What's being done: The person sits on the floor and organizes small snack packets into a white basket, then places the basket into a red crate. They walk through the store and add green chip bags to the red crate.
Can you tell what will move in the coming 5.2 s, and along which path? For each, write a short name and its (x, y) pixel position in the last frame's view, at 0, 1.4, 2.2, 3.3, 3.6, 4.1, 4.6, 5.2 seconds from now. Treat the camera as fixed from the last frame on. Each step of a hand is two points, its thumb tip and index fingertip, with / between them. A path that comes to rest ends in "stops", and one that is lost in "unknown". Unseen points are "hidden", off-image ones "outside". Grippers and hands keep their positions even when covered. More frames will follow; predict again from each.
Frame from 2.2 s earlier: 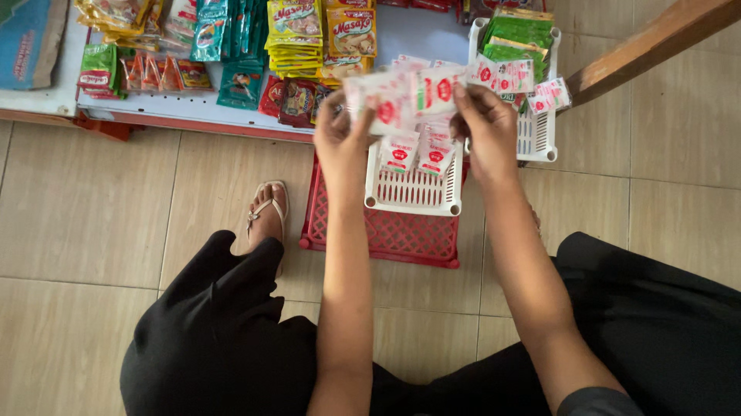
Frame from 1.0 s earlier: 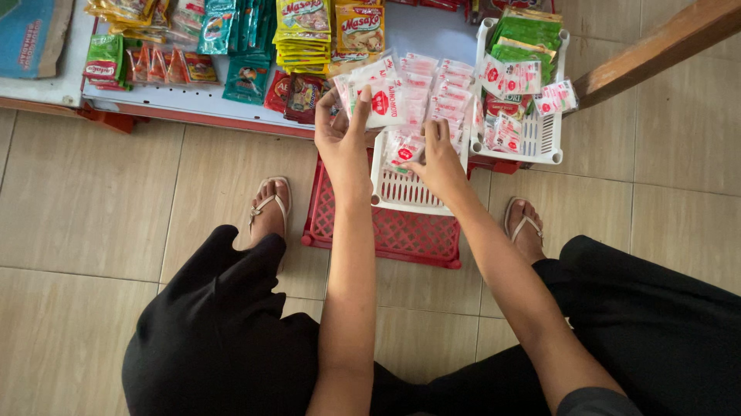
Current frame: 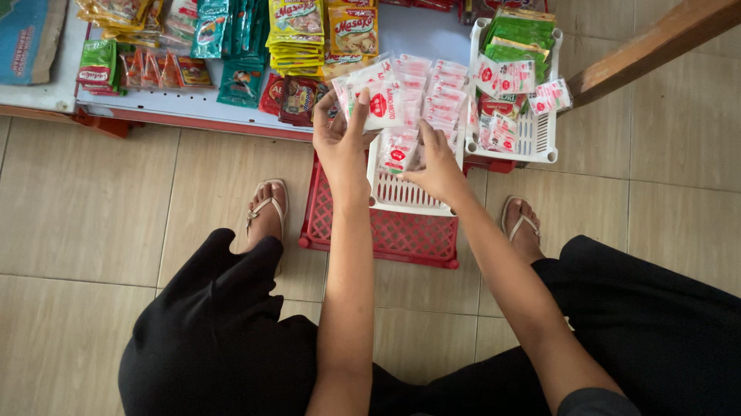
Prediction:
white and red Ajinomoto sachet: (375, 99) (438, 158) stops
left hand: (364, 98)/(347, 88) (374, 98)/(367, 97) (377, 99)/(368, 99) (376, 101)/(369, 100) (370, 102)/(364, 101) (373, 100)/(367, 101) (377, 100)/(369, 100) (381, 100)/(374, 101)
right hand: (400, 177)/(420, 117) (437, 180)/(448, 147) (433, 170)/(448, 126) (460, 122)/(444, 96) (459, 117)/(448, 98) (448, 127)/(455, 93) (439, 179)/(448, 109) (431, 177)/(434, 116)

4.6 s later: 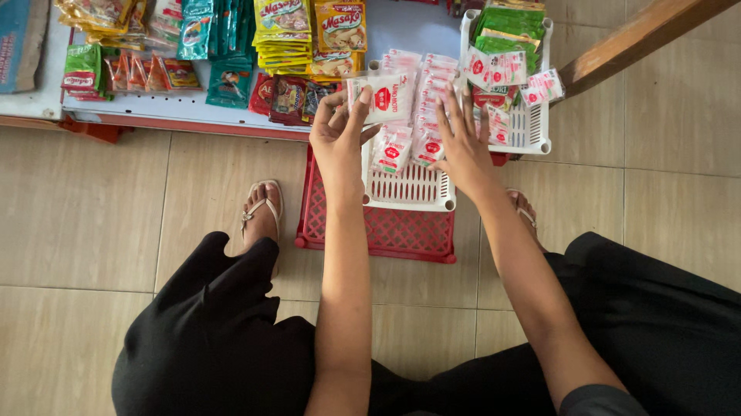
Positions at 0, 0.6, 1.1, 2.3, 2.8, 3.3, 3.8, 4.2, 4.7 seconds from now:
white and red Ajinomoto sachet: (380, 98) (384, 97) (386, 97) (432, 158) (435, 150) stops
white and red Ajinomoto sachet: (499, 126) (499, 126) (499, 126) (499, 126) (499, 126) (488, 118) (495, 115) (504, 103) (451, 103)
left hand: (365, 96)/(357, 97) (368, 96)/(362, 97) (370, 97)/(363, 96) (372, 98)/(383, 87) (381, 101)/(390, 91) (393, 107)/(402, 97) (396, 108)/(405, 98) (400, 107)/(404, 98) (423, 126)/(398, 107)
right hand: (432, 174)/(439, 102) (424, 172)/(425, 111) (427, 157)/(449, 106) (441, 164)/(449, 152) (438, 153)/(453, 127) (472, 134)/(496, 104) (482, 133)/(503, 104) (514, 112)/(521, 84) (490, 84)/(473, 83)

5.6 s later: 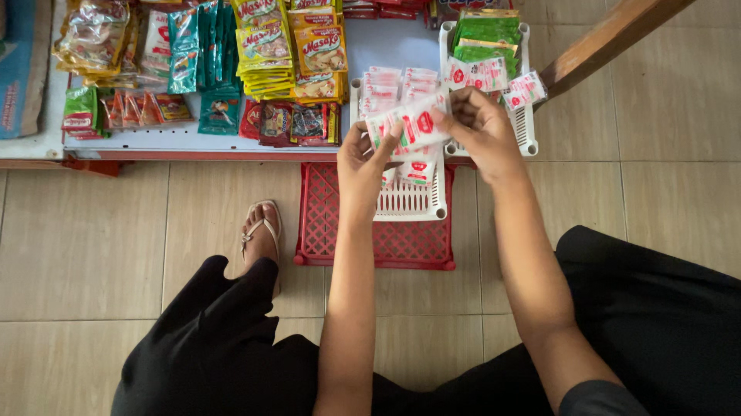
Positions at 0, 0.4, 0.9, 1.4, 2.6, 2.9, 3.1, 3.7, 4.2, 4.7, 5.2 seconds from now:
white and red Ajinomoto sachet: (424, 121) (427, 108) (414, 107) (380, 170) (375, 167) (377, 172) (378, 173) (373, 176) hidden hidden hidden
white and red Ajinomoto sachet: (391, 131) (375, 129) (374, 134) (307, 112) (342, 112) (341, 114) (346, 113) (394, 120) (385, 185) (380, 180) (380, 179)
white and red Ajinomoto sachet: hidden hidden hidden hidden hidden hidden hidden (350, 130) (300, 122) (321, 123) (327, 123)
left hand: (398, 128)/(389, 124) (372, 126)/(367, 123) (382, 144)/(365, 126) (304, 125)/(284, 120) (340, 123)/(322, 118) (340, 125)/(322, 119) (343, 124)/(326, 118) (375, 135)/(357, 120) (300, 123)/(293, 116) (324, 122)/(319, 118) (329, 121)/(324, 119)
right hand: (437, 117)/(444, 111) (442, 116)/(449, 117) (437, 107)/(434, 105) (388, 167)/(387, 160) (379, 188)/(387, 137) (380, 193)/(390, 139) (381, 195)/(391, 135) (410, 133)/(411, 122) (397, 182)/(400, 172) (377, 201)/(386, 158) (380, 205)/(387, 151)

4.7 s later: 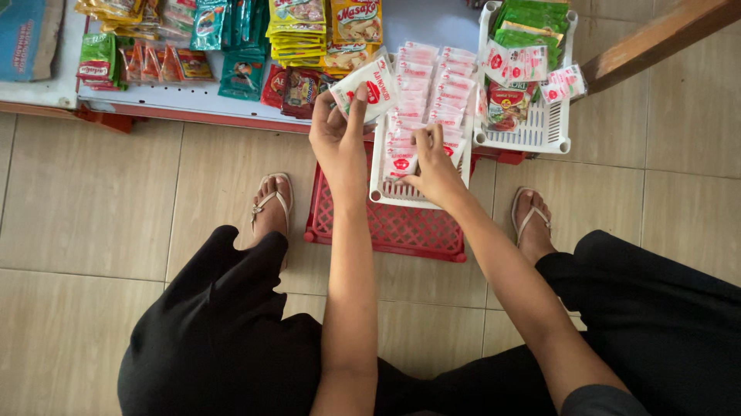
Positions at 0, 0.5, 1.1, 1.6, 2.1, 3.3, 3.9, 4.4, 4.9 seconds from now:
white and red Ajinomoto sachet: (365, 92) (369, 93) (416, 109) (446, 127) (441, 162) stops
white and red Ajinomoto sachet: hidden hidden hidden hidden (484, 104) (484, 104) (500, 91) (433, 122) (424, 118)
white and red Ajinomoto sachet: (497, 62) (497, 62) (497, 62) (497, 62) (497, 62) (497, 62) (497, 62) (498, 63) (516, 56)
left hand: (361, 93)/(355, 89) (366, 93)/(360, 91) (410, 114)/(406, 112) (415, 120)/(410, 100) (407, 106)/(405, 94) (432, 116)/(431, 105) (446, 120)/(443, 110) (424, 123)/(414, 107) (410, 114)/(413, 105)
right hand: (397, 184)/(412, 141) (400, 188)/(414, 133) (437, 128)/(435, 111) (451, 136)/(457, 132) (440, 168)/(452, 143) (493, 124)/(504, 95) (508, 97)/(512, 83) (497, 85)/(524, 60) (528, 68)/(529, 59)

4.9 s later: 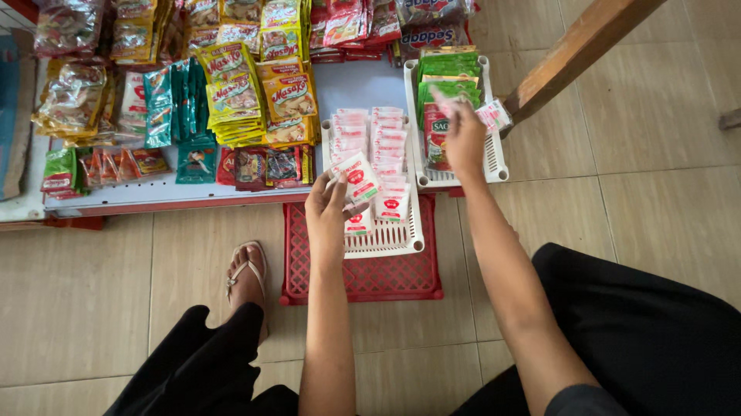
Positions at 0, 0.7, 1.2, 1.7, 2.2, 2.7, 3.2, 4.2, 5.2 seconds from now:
white and red Ajinomoto sachet: (355, 178) (350, 179) (325, 170) (328, 169) (290, 170) (298, 168) (304, 167) (305, 175) (354, 183)
white and red Ajinomoto sachet: (443, 102) (380, 175) (358, 169) (361, 168) (325, 158) (332, 157) (338, 161) (390, 220) (392, 220)
white and red Ajinomoto sachet: (456, 106) (390, 130) (374, 134) (398, 173) (391, 209) (389, 208) (387, 214) hidden hidden
left hand: (342, 177)/(346, 167) (357, 186)/(351, 169) (337, 174)/(327, 160) (340, 178)/(329, 159) (302, 172)/(297, 162) (311, 171)/(306, 163) (318, 172)/(311, 164) (290, 173)/(292, 168) (340, 177)/(342, 167)
right hand: (451, 112)/(451, 105) (406, 142)/(402, 137) (360, 186)/(354, 159) (393, 178)/(397, 160) (392, 215)/(396, 195) (389, 221)/(391, 203) (388, 192)/(397, 172) (397, 216)/(399, 210) (381, 182)/(378, 169)

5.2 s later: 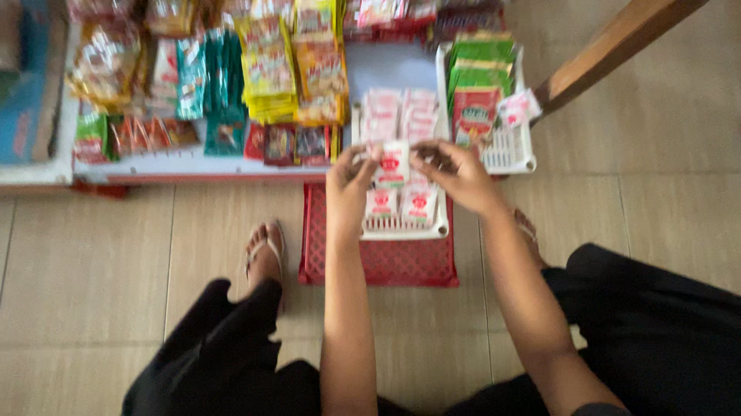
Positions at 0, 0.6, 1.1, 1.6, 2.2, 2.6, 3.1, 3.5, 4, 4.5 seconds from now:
white and red Ajinomoto sachet: (390, 163) (392, 170) (397, 169) (397, 167) (399, 163) (396, 164) (369, 168) (363, 171) (360, 164) (368, 166)
left hand: (377, 156)/(378, 147) (398, 168)/(396, 158) (404, 167)/(400, 158) (392, 162)/(389, 165) (399, 169)/(389, 173) (395, 171)/(383, 171) (369, 174)/(369, 175) (370, 192)/(365, 175) (369, 182)/(366, 173) (345, 167)/(352, 163)
right hand: (417, 164)/(413, 151) (413, 171)/(412, 164) (415, 177)/(416, 168) (414, 172)/(414, 163) (414, 168)/(417, 158) (411, 162)/(414, 153) (385, 167)/(384, 158) (378, 164)/(380, 158) (383, 164)/(384, 158) (387, 160)/(389, 155)

